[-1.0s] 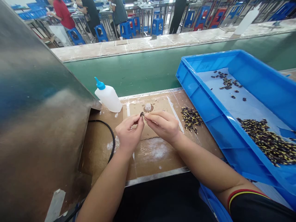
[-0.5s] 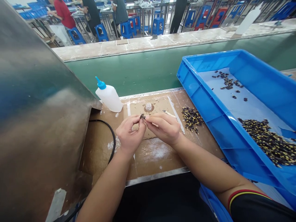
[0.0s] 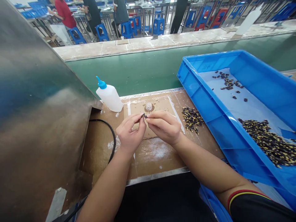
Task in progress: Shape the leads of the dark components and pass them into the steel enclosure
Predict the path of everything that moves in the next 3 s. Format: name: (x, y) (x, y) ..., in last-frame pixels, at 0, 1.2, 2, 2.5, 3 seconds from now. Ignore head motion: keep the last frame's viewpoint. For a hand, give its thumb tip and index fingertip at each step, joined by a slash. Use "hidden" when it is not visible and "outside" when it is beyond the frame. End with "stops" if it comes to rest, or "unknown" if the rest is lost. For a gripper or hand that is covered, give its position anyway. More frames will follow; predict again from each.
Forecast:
small dark component: (144, 116) (146, 116) (149, 117) stops
left hand: (142, 119)/(144, 116) (145, 117)/(146, 118) (150, 118)/(150, 120) (150, 118)/(149, 120) (149, 117)/(148, 115)
right hand: (149, 122)/(147, 123) (150, 115)/(148, 113) (150, 113)/(148, 109) stops

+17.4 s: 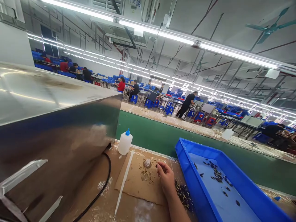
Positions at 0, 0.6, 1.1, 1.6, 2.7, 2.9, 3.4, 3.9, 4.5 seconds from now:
small dark component: (157, 166) (157, 165) (154, 156) (151, 158) (152, 163) (152, 158) (150, 158) (150, 159) (153, 159)
small dark component: hidden hidden (139, 155) (139, 160) (145, 163) (143, 160) (143, 160) (146, 155) (143, 159)
right hand: (158, 164)/(157, 162) (158, 164)/(157, 162) (155, 156)/(154, 155) (152, 157)/(151, 156) (153, 160)/(152, 162) (154, 159)/(153, 158) (152, 159)/(149, 158) (152, 159)/(149, 158) (155, 158)/(155, 158)

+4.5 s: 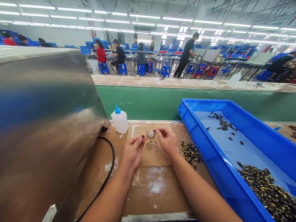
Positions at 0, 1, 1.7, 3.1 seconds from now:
small dark component: (154, 131) (144, 141) (144, 140) (145, 137)
right hand: (156, 131)/(156, 131) (148, 145)/(145, 141) (149, 144)/(145, 141) (150, 141)/(147, 139)

